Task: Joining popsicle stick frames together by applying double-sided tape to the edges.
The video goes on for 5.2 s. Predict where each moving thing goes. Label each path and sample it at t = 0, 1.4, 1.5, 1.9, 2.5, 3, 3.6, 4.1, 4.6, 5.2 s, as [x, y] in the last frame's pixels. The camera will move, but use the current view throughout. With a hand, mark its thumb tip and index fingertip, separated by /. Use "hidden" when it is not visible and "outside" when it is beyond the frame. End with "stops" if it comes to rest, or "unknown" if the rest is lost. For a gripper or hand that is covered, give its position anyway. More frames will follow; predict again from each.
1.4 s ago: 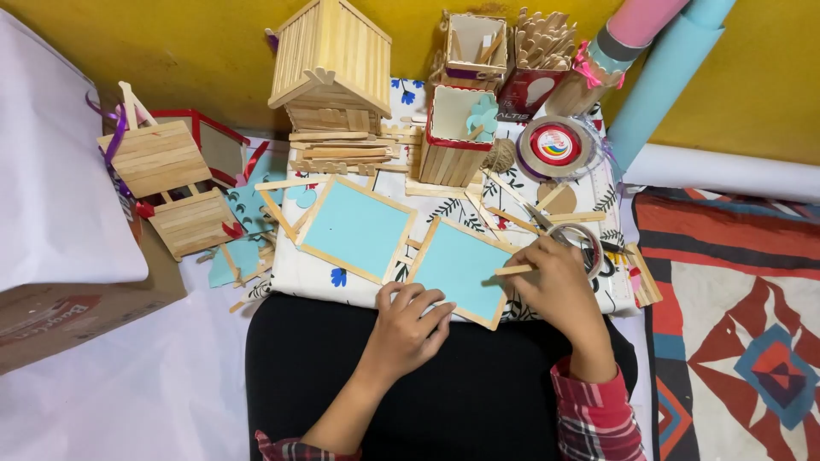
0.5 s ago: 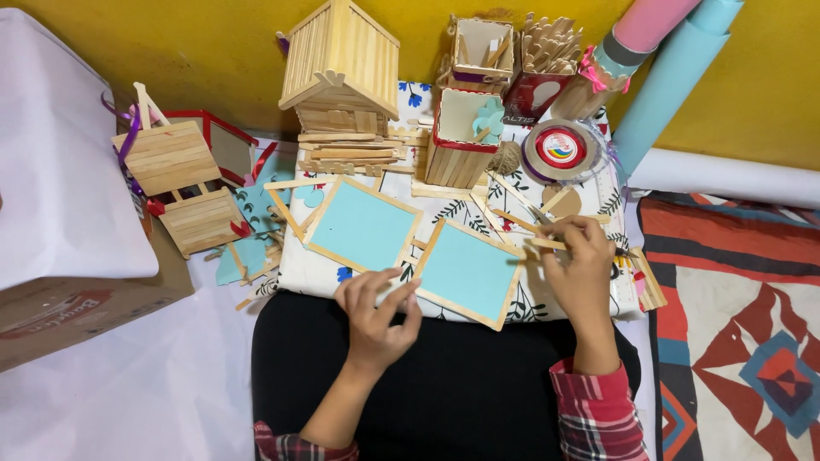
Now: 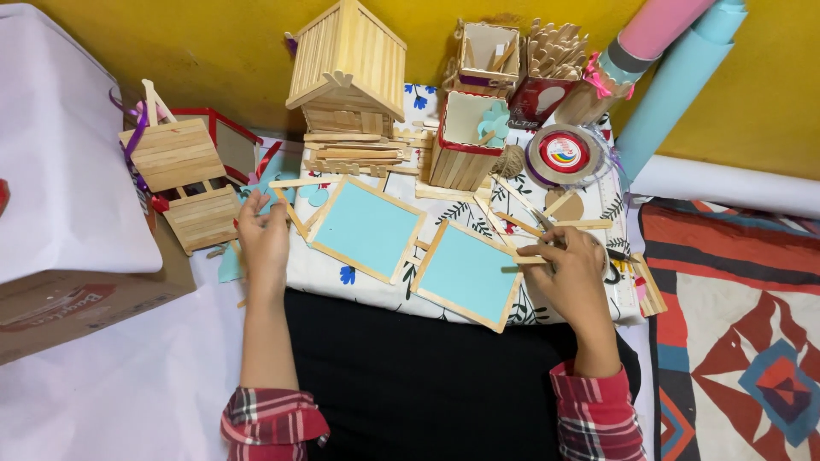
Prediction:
blue popsicle stick frame with triangular top: [366, 229] [364, 236] [364, 237] [366, 228] [343, 216] [329, 202] [470, 225] [443, 206] [389, 186] [390, 181]
black-handled scissors: [543, 219] [543, 219] [543, 219] [543, 219] [543, 219] [543, 219] [543, 219] [543, 219] [543, 219] [571, 256]
thin white tape roll: [582, 257] [582, 257] [582, 257] [582, 257] [582, 257] [582, 257] [582, 257] [582, 257] [578, 262] [507, 204]
short popsicle stick: [532, 260] [531, 259] [532, 258] [556, 235] [514, 219] [511, 218] [516, 222] stops
left hand: [282, 206]/[257, 195] [302, 229]/[294, 221] [311, 241]/[299, 238] [310, 236]/[302, 246] [283, 225]/[274, 219] [265, 227]/[266, 225] [421, 269]/[418, 272] [432, 273]/[431, 278] [384, 246]/[384, 245] [381, 245]/[383, 242]
right hand: [527, 265]/[518, 256] [527, 266]/[518, 255] [527, 263]/[519, 250] [576, 250]/[563, 219] [537, 240]/[525, 218] [517, 238]/[508, 230] [475, 280]/[477, 264] [483, 273]/[483, 259] [600, 259]/[609, 262] [584, 281]/[590, 264]

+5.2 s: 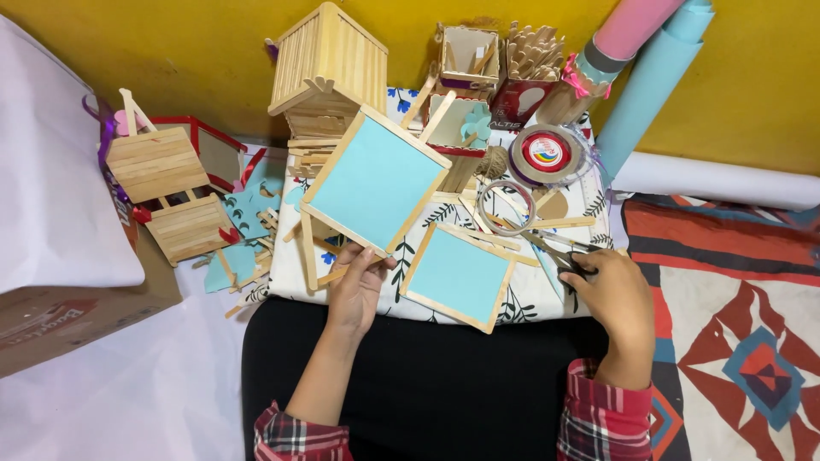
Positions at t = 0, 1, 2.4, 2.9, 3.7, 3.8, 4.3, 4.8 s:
blue popsicle stick frame with triangular top: [375, 183] [449, 207] [390, 224] [390, 223] [453, 262] [459, 266] [441, 276] [451, 323]
black-handled scissors: [553, 252] [555, 251] [465, 283] [463, 287] [516, 252] [524, 253] [549, 247] [529, 230]
left hand: [368, 247]/[370, 244] [436, 282]/[434, 274] [384, 277]/[386, 248] [390, 277]/[389, 249] [428, 300]/[438, 284] [425, 303]/[434, 284] [398, 305]/[407, 262] [396, 333]/[415, 292]
right hand: [569, 276]/[574, 260] [509, 272]/[511, 248] [468, 315]/[461, 314] [466, 325]/[458, 319] [507, 293]/[485, 297] [520, 284]/[496, 287] [571, 281]/[581, 263] [543, 267]/[536, 259]

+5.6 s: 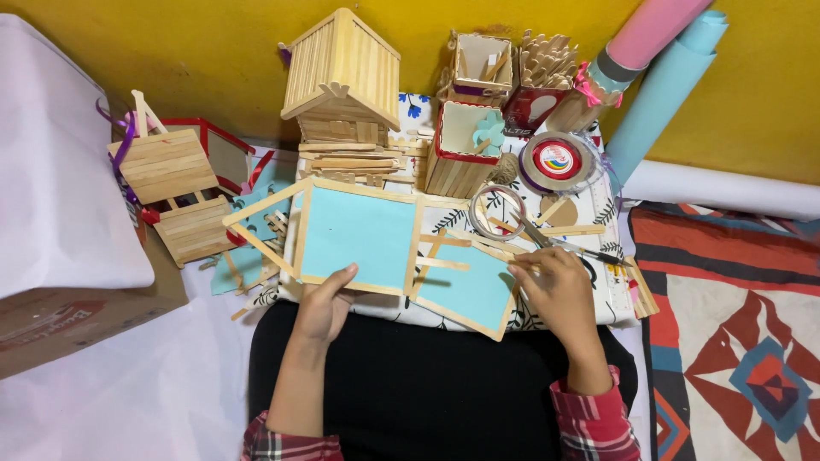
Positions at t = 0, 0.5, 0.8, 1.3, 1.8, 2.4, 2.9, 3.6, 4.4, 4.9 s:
blue popsicle stick frame with triangular top: [357, 238] [357, 238] [365, 253] [361, 263] [366, 251] [369, 250] [367, 248] [366, 247] stops
square blue popsicle stick frame: [469, 284] [474, 280] [527, 233] [468, 296] [474, 294] [469, 289] [468, 286] [470, 287] [470, 283] [461, 280]
long popsicle stick: [522, 261] [522, 261] [522, 261] [522, 261] [522, 261] [522, 261] [514, 272] [542, 229] stops
left hand: [349, 272]/[337, 239] [355, 268]/[331, 238] [360, 272]/[349, 256] [352, 299]/[320, 323] [398, 323]/[401, 292] [413, 318]/[417, 276] [411, 313]/[403, 263] [433, 324]/[427, 277] [403, 302]/[393, 281] [397, 301]/[394, 281]
right hand: [510, 269]/[517, 263] [530, 269]/[533, 253] [596, 242]/[604, 239] [524, 270]/[531, 267] [527, 269]/[535, 271] [542, 275]/[545, 269] [527, 297]/[531, 294] [543, 268]/[551, 267] [464, 335]/[466, 259] [455, 335]/[463, 251]

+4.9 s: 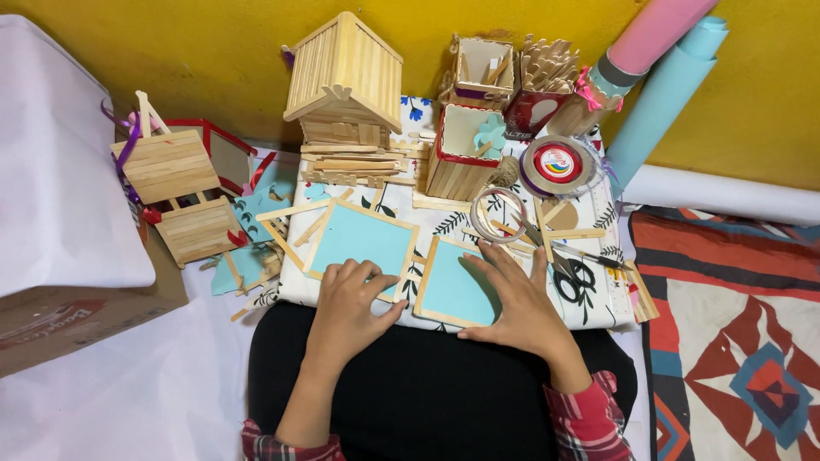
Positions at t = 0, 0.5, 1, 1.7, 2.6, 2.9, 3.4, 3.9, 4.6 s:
square blue popsicle stick frame: [464, 283] [463, 280] [464, 276] [469, 281] [469, 283] [466, 282] [460, 284] [463, 285] [451, 272]
left hand: [400, 304]/[396, 283] [409, 301]/[402, 268] [406, 275]/[410, 264] [439, 323]/[427, 271] [430, 316]/[423, 300] [435, 321]/[420, 302] [428, 299]/[421, 301] [429, 299]/[420, 301] [426, 306]/[420, 269]
right hand: [457, 338]/[465, 254] [455, 333]/[471, 251] [458, 331]/[471, 256] [506, 244]/[505, 230] [508, 271]/[511, 258] [509, 267]/[509, 264] [469, 243]/[448, 230] [453, 235]/[455, 230] [504, 236]/[503, 229]

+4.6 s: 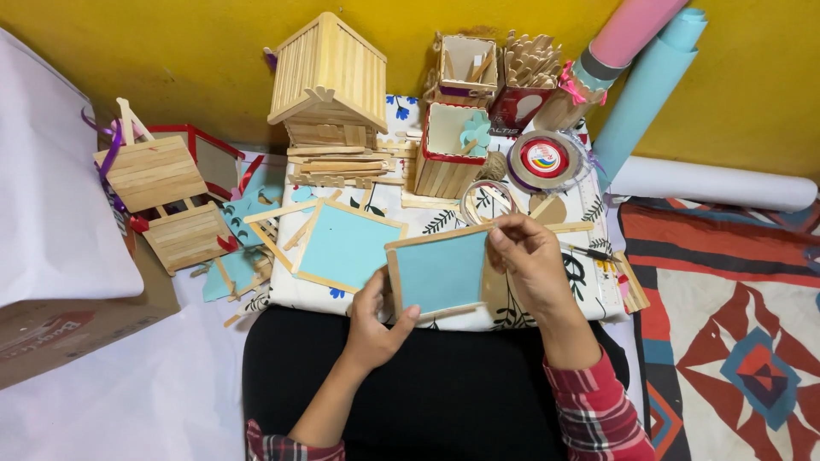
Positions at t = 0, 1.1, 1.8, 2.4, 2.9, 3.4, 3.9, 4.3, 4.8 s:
square blue popsicle stick frame: [441, 271] [388, 249] [404, 248] [428, 268] [419, 266] [415, 268] [423, 269] stops
black-handled scissors: hidden [549, 253] [531, 266] [491, 269] [478, 273] [473, 272] [478, 272] [479, 273] [485, 272]
left hand: [417, 307]/[410, 269] [426, 291]/[397, 268] [446, 287]/[416, 259] [473, 305]/[439, 272] [456, 300]/[436, 275] [458, 294]/[440, 280] [461, 290]/[452, 293] [464, 291]/[464, 300] [463, 297]/[463, 303]
right hand: [492, 233]/[491, 227] [561, 274]/[566, 268] [513, 305]/[500, 275] [484, 322]/[450, 286] [464, 323]/[449, 298] [455, 327]/[458, 317] [458, 320]/[462, 317] stops

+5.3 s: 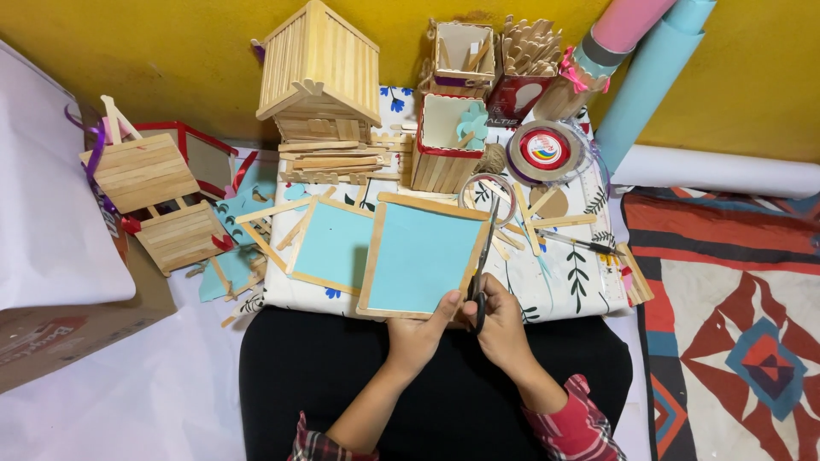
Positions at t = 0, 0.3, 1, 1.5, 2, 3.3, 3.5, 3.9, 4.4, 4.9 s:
square blue popsicle stick frame: [424, 257] [428, 247] [437, 260] [391, 247] [361, 254] [366, 254] [363, 257] [365, 251] [364, 246] [372, 250]
black-handled scissors: [482, 265] [536, 258] [556, 265] [509, 267] [453, 306] [461, 300] [450, 314] stops
left hand: [459, 298]/[440, 274] [453, 313]/[433, 283] [426, 339]/[415, 279] [433, 276]/[428, 278] [413, 282]/[404, 278] [425, 286]/[417, 275] [422, 288]/[412, 273] [424, 288]/[415, 275] [419, 283]/[412, 273] [424, 289]/[419, 282]
right hand: [464, 303]/[468, 306] [526, 295]/[503, 268] [497, 267]/[519, 268] [482, 290]/[483, 289] [451, 348]/[438, 328] [465, 334]/[453, 329] [459, 353]/[438, 340] [459, 350]/[441, 339] [441, 346]/[451, 344] [442, 341]/[455, 345]

